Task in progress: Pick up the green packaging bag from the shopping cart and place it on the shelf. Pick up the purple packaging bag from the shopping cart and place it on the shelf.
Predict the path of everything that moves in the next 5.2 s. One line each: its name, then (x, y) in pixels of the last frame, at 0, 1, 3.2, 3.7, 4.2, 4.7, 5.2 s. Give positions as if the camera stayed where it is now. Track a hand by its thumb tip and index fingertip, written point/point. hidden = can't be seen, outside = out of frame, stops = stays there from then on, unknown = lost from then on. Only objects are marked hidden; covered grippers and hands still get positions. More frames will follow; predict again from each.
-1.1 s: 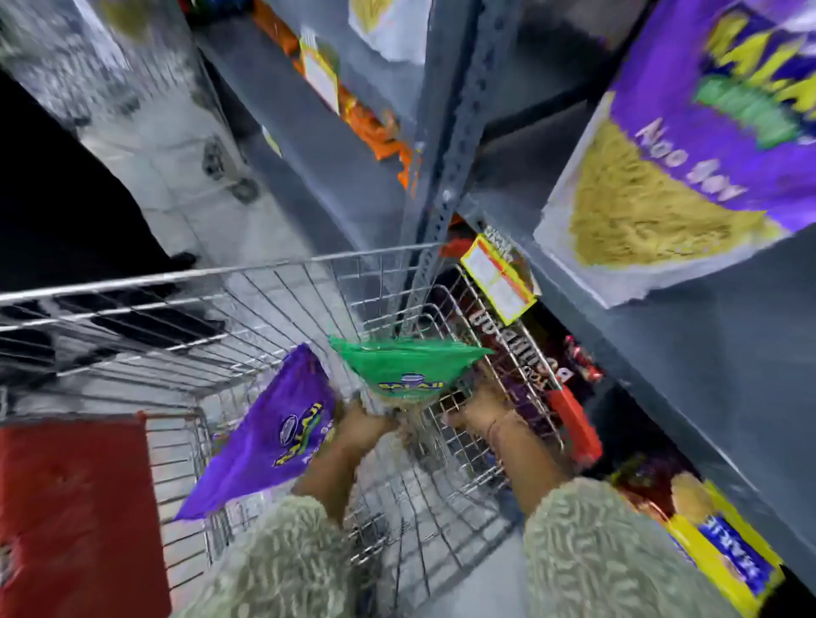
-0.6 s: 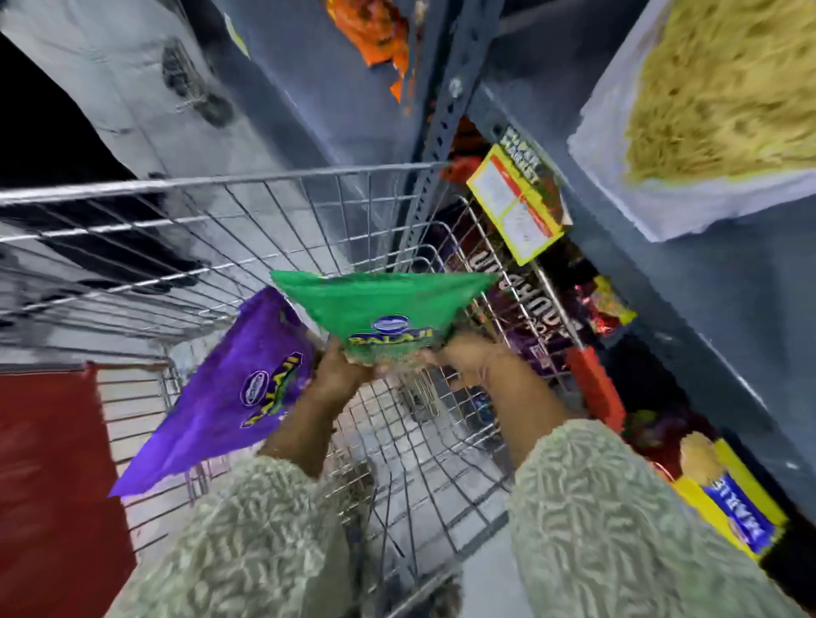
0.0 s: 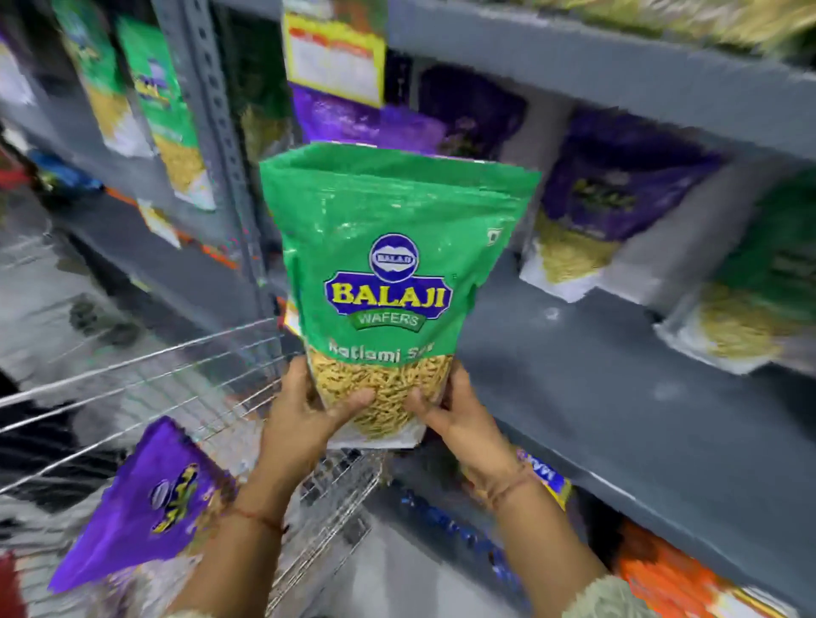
green Balaji Ratlami Sev bag: (389, 296) outside hidden outside stops
purple Balaji Aloo Sev bag: (147, 507) hidden (157, 464) (297, 318) (580, 265) (576, 263) (560, 282)
left hand: (377, 402)/(345, 362) (768, 447)/(722, 382) (213, 520)/(197, 521) (311, 428)/(284, 389) (523, 359)/(521, 305) (506, 348)/(507, 301) (493, 367)/(492, 335)
right hand: (403, 393)/(412, 358) (757, 471)/(808, 435) (226, 475)/(227, 458) (336, 432)/(353, 374) (544, 356)/(573, 335) (535, 362)/(579, 334) (519, 382)/(548, 367)

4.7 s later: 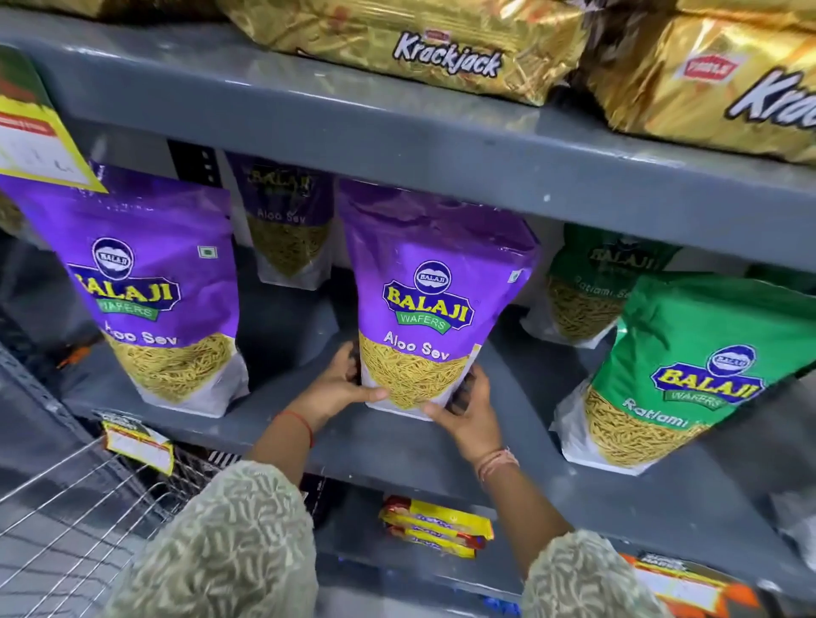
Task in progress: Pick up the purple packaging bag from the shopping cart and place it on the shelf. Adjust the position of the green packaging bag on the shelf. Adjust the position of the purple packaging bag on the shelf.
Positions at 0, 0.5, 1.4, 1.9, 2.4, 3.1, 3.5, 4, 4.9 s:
green Balaji Ratlami Sev bag: (695, 380) (695, 380) (695, 380) (695, 380) (685, 408) (691, 419) (691, 419) (691, 419) hidden
purple Balaji Aloo Sev bag: (427, 303) (416, 328) (407, 336) (377, 336) stops
green Balaji Ratlami Sev bag: (797, 522) (797, 522) (797, 522) (797, 522) (797, 522) (797, 522) outside outside hidden
left hand: (386, 401)/(377, 346) (376, 429)/(369, 388) (357, 442)/(347, 389) (583, 458)/(555, 415) (585, 491)/(569, 440) (642, 569)/(575, 515) outside/(767, 479) outside/(768, 508) (194, 399)/(132, 351)
right hand: (418, 407)/(453, 362) (408, 434)/(433, 406) (406, 461)/(448, 417) (642, 486)/(680, 444) (633, 497)/(653, 464) (753, 580)/(791, 568) outside outside (211, 418)/(257, 354)

